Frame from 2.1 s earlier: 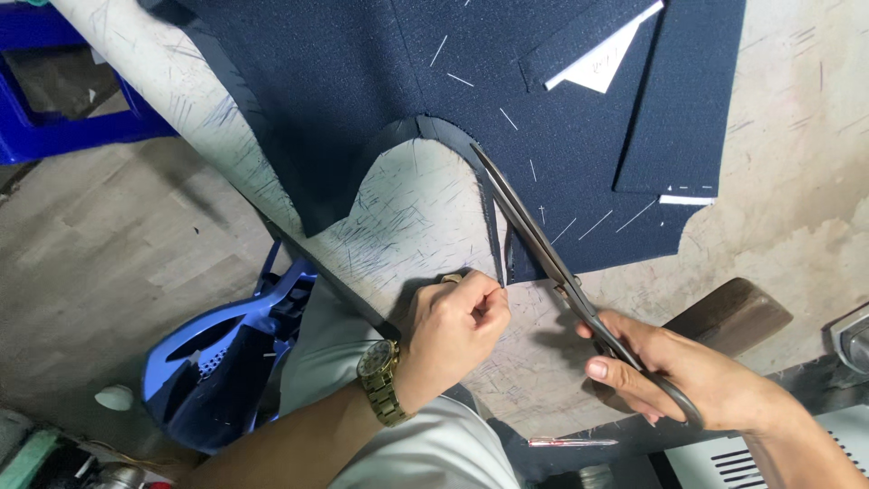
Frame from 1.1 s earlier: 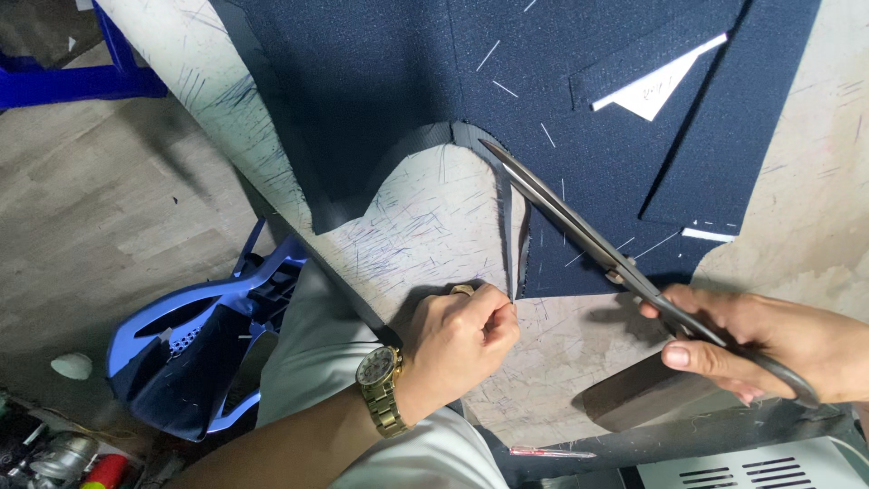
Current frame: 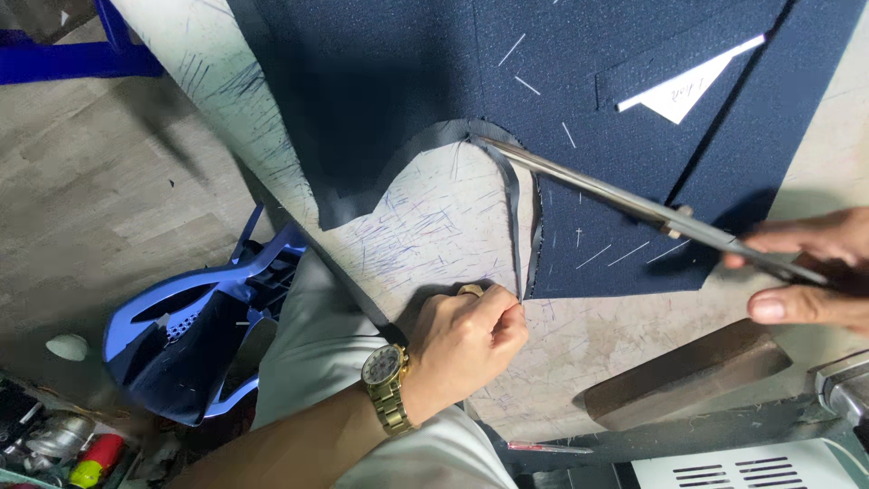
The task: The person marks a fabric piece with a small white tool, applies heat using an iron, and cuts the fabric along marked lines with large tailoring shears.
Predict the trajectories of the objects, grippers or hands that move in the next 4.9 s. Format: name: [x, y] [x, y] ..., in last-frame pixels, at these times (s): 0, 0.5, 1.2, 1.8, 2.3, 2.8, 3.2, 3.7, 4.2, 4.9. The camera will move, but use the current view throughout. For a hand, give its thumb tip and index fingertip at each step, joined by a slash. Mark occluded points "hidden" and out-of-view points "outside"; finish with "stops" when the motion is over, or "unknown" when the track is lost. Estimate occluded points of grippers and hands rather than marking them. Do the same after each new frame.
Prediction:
large tailoring shears: [679, 224] [596, 379] outside outside outside [692, 443] [763, 445] [773, 480] stops
navy jacket front panel: [502, 79] [502, 79] [502, 79] [502, 79] [502, 79] [502, 79] [502, 79] outside hidden outside
narrow dark fabric strip: [515, 228] [447, 228] [312, 202] [249, 87] hidden hidden hidden hidden hidden hidden
left hand: [509, 309]/[505, 319] [383, 314]/[384, 327] [192, 232]/[191, 247] [80, 91]/[84, 90] [377, 266]/[413, 263] [457, 303]/[521, 291] unknown
right hand: [756, 311]/[727, 268] [617, 454]/[582, 426] [369, 399]/[332, 384] [335, 415]/[325, 405] [486, 413]/[487, 415] [551, 359]/[597, 362] [596, 382]/[638, 375] [723, 218]/[749, 244] outside [543, 338]/[563, 340]

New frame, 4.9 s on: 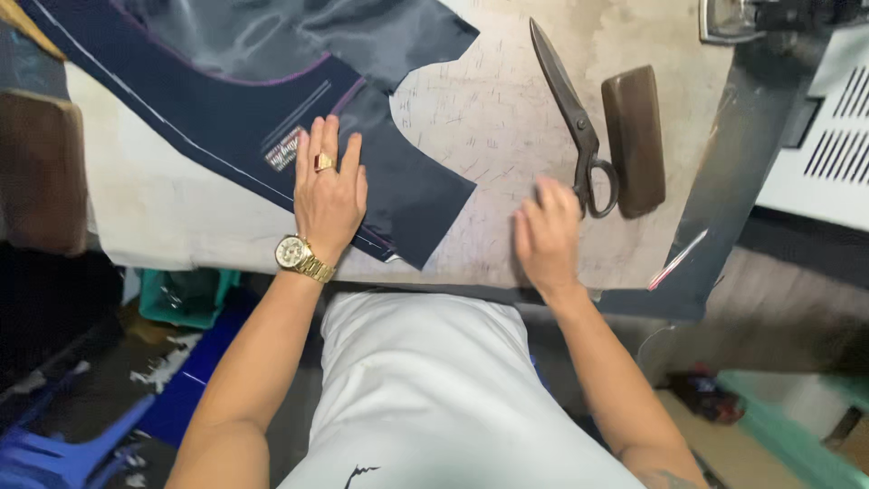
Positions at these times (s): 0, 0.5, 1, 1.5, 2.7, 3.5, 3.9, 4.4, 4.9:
large tailoring shears: [581, 129] [572, 145] [534, 231] [528, 218] [518, 214] [520, 215] [513, 216] [504, 214] [498, 216]
navy jacket front panel: [292, 95] [340, 143] [360, 189] stops
left hand: [364, 167]/[360, 139] [475, 233]/[480, 221] [461, 194]/[440, 188] [449, 197]/[451, 196] [439, 203]/[448, 196] stops
right hand: [513, 211]/[517, 202] [589, 217]/[593, 183] [581, 262]/[567, 271] [576, 254]/[582, 252] [563, 252]/[554, 238] [563, 257]/[557, 242] [558, 260]/[555, 253] [546, 258]/[546, 247] [542, 261]/[538, 252]

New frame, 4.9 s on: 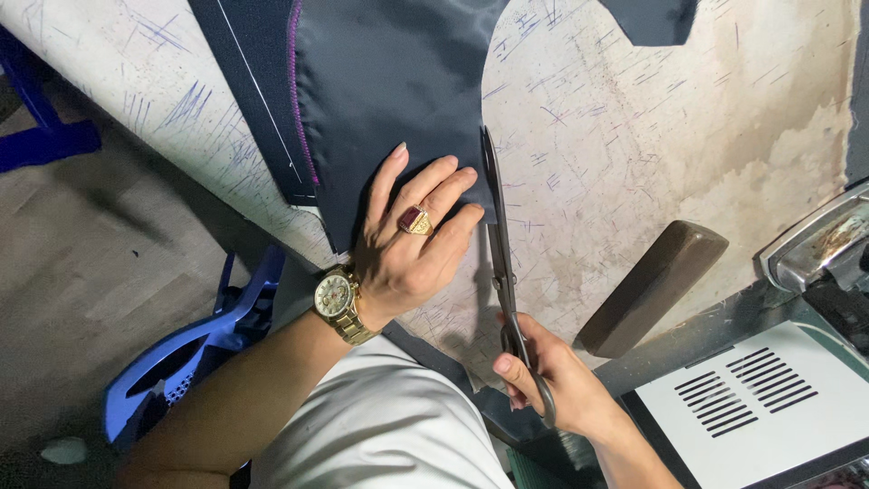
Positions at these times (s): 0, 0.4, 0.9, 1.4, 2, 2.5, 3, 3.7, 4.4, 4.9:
large tailoring shears: [506, 283] [500, 262] [496, 255] [488, 258] [484, 236] [478, 236] [469, 236] [460, 224] [494, 235] [646, 259]
left hand: [459, 210]/[474, 212] [458, 212]/[471, 212] [460, 212]/[469, 211] [455, 210]/[464, 210] [448, 214]/[460, 207] [443, 215]/[455, 210] [434, 218]/[446, 206] [415, 212]/[434, 205] [446, 234]/[452, 203] [527, 117]/[517, 116]
right hand: [496, 359]/[486, 328] [480, 340]/[481, 306] [474, 335]/[482, 299] [468, 339]/[471, 313] [458, 321]/[456, 289] [445, 319]/[449, 296] [439, 324]/[436, 304] [417, 308]/[424, 295] [449, 307]/[438, 297] [573, 292]/[602, 298]

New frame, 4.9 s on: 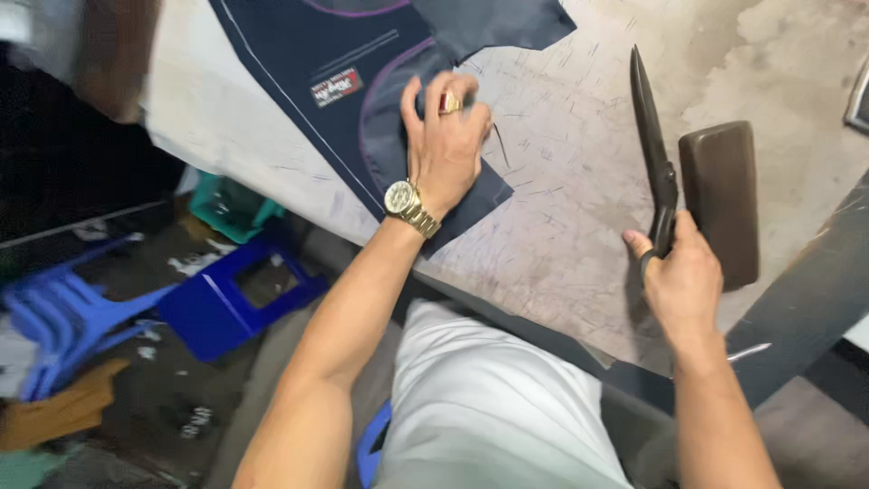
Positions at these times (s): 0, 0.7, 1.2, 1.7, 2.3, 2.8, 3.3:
large tailoring shears: [661, 177] [667, 233] stops
navy jacket front panel: [380, 75] outside outside [289, 162] [352, 39] stops
left hand: [481, 129]/[472, 131] [377, 196]/[331, 154] [242, 36]/outside outside outside [377, 170]/[406, 151] [421, 103]/[445, 85]
right hand: [628, 235]/[667, 231] [407, 267]/[417, 239] [422, 232]/[382, 194] [535, 443]/[589, 416] [632, 209]/[659, 210] [599, 225]/[608, 223] [577, 225]/[592, 218]

